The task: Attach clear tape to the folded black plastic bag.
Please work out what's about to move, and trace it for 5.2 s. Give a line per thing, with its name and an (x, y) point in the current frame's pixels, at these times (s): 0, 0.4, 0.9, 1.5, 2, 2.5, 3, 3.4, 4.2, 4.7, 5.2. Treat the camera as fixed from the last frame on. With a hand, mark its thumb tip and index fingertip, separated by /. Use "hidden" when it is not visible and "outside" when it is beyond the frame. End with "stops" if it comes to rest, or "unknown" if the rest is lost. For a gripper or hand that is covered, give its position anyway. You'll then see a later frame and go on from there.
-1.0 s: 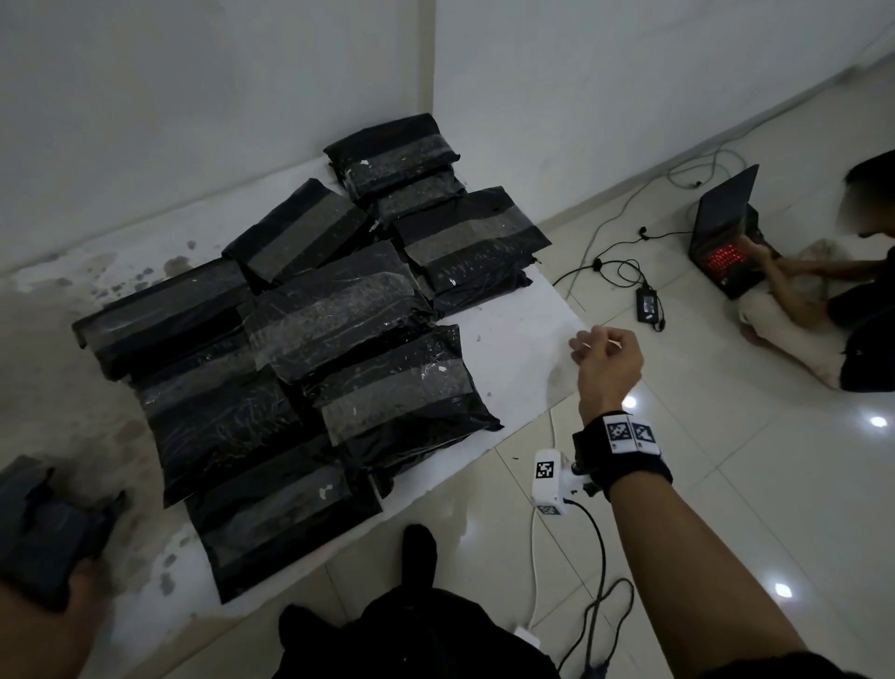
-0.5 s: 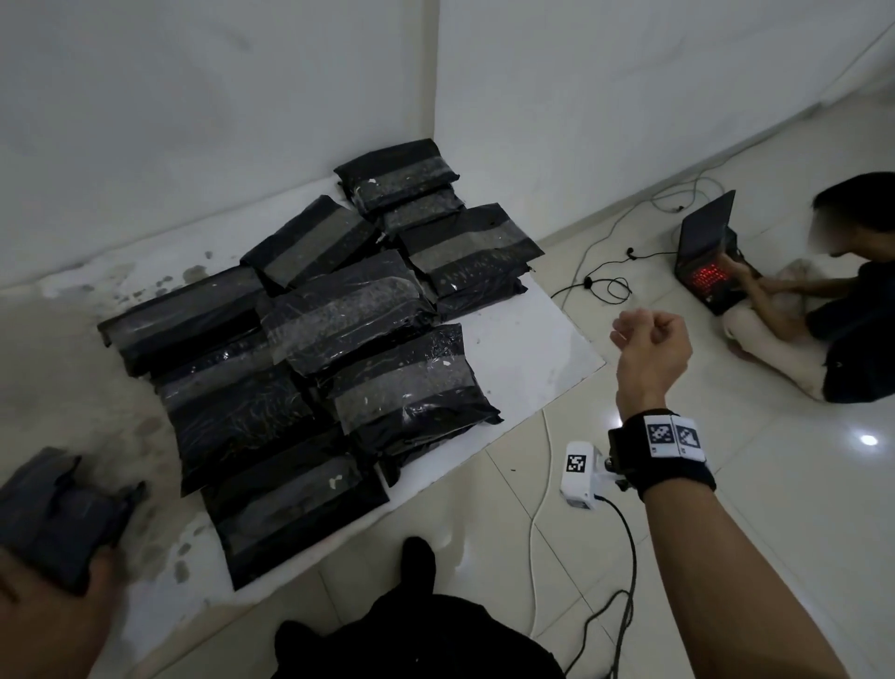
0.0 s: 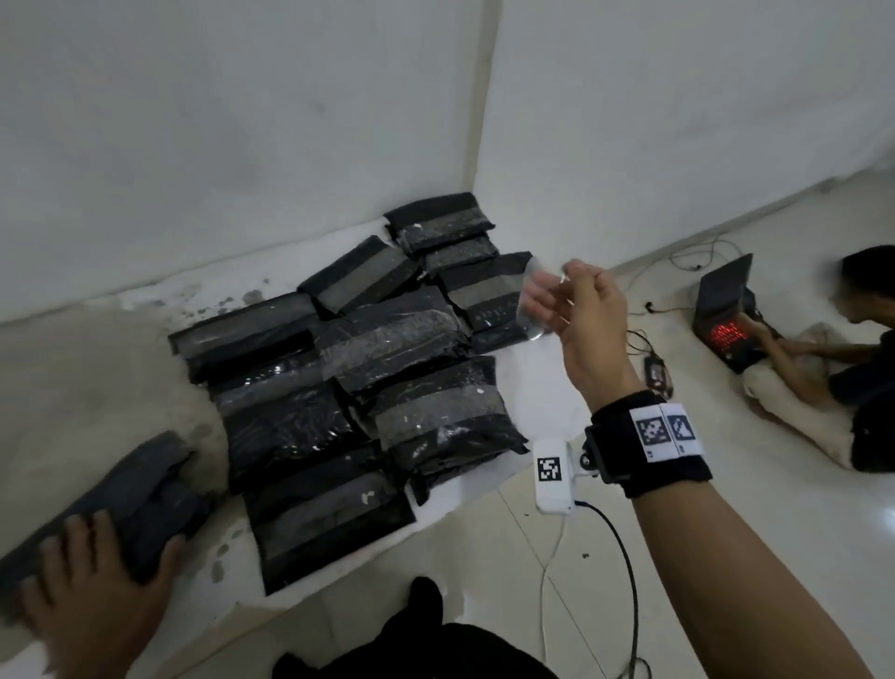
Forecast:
folded black plastic bag: (112, 518) (98, 537) (29, 585) (29, 585) (29, 585) (29, 585) (29, 585) (29, 585) (29, 585) (29, 585) (35, 592)
strip of clear tape: (537, 297) (204, 357) (12, 545) (64, 515) (73, 531) (74, 542) (47, 532) (52, 532) (83, 550) (93, 558) (99, 558)
left hand: (177, 543)/(105, 523) (122, 546)/(111, 536) outside/(30, 534) outside outside/(14, 581) (1, 613)/(16, 609) outside outside outside/(5, 619) (13, 628)/(16, 631) (23, 620)/(6, 643)
right hand: (572, 266)/(567, 270) (222, 336)/(202, 363) (3, 569)/(27, 544) (109, 464)/(131, 453) (131, 467)/(123, 476) (119, 469)/(114, 480) (99, 459)/(105, 473) (72, 451)/(77, 466) (137, 478)/(140, 479) (148, 485)/(145, 480) (154, 492)/(155, 474)

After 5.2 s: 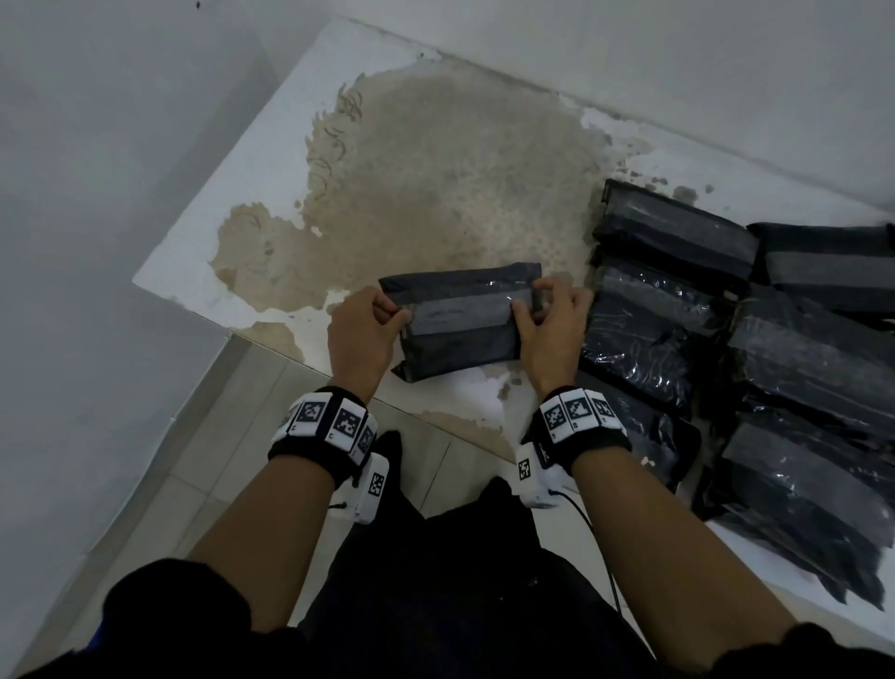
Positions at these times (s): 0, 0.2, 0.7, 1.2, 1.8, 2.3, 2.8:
left hand: (406, 310)/(392, 315) (402, 308)/(393, 315) (392, 302)/(390, 304) (458, 356)/(441, 313) (434, 338)/(396, 307) (457, 319)/(392, 307) (399, 315)/(398, 313)
right hand: (520, 302)/(531, 290) (530, 301)/(539, 294) (544, 297)/(545, 290) (480, 363)/(506, 319) (503, 340)/(532, 310) (472, 317)/(516, 325) (531, 305)/(520, 328)

